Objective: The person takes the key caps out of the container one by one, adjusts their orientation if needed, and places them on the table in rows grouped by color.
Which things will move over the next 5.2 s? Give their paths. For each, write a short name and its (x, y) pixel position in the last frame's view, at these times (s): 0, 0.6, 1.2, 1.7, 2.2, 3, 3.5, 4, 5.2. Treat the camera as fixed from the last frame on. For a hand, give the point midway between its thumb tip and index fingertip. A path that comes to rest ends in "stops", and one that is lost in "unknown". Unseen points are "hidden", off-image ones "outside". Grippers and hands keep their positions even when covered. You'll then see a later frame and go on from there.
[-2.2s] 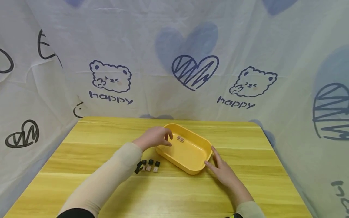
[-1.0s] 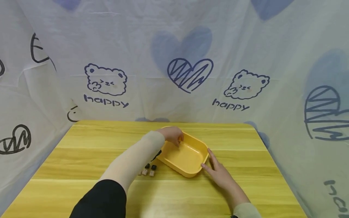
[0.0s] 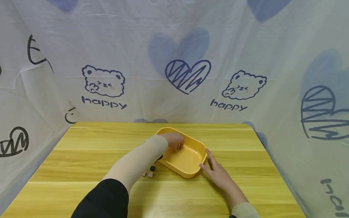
pale pink keycap: hidden hidden (166, 146) (153, 149) (140, 156) (129, 169) (129, 172) stops
left hand: (177, 148) (172, 146) (166, 146) (155, 149) (142, 155) (130, 167) (130, 170) (130, 170) (155, 146)

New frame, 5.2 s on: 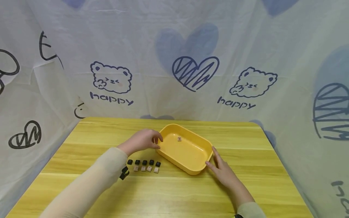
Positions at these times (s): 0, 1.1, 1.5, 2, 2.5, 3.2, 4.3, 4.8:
pale pink keycap: (179, 139) (179, 139) (179, 139) hidden hidden hidden (153, 151) (135, 157)
left hand: (161, 143) (179, 138) (181, 141) (181, 143) (178, 142) (178, 144) (155, 149) (137, 154)

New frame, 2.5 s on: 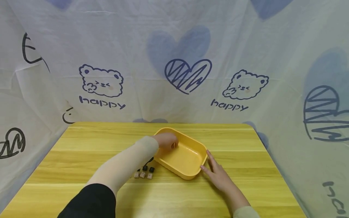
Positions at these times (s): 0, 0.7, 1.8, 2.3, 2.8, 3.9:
pale pink keycap: hidden hidden (146, 156) (127, 163) (118, 171) (119, 173)
left hand: (173, 146) (172, 148) (148, 154) (130, 160) (120, 167) (121, 171)

